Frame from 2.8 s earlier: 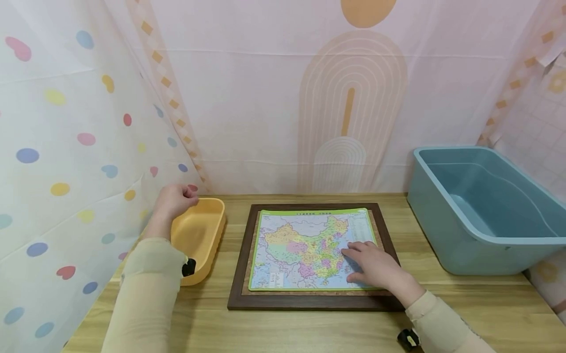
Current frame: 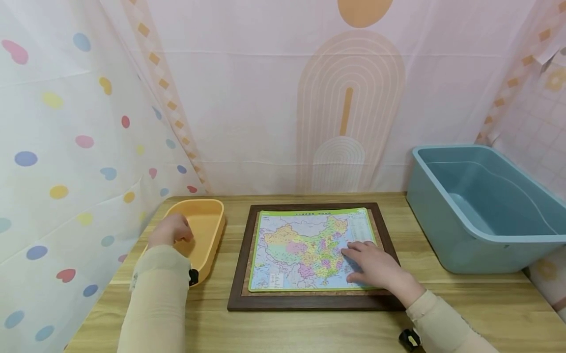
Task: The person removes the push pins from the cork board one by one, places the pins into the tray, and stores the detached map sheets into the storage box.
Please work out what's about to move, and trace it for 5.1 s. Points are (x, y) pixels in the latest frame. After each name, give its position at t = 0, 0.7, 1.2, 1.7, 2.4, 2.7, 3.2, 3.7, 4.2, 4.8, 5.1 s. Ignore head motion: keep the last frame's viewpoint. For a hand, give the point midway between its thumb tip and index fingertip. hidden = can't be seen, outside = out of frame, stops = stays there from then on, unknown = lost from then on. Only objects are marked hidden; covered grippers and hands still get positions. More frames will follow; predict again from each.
left hand: (176, 237) (180, 230) (185, 224) (192, 222) (203, 216) (208, 213) (220, 213) (231, 217) (236, 222) (237, 226) (237, 228)

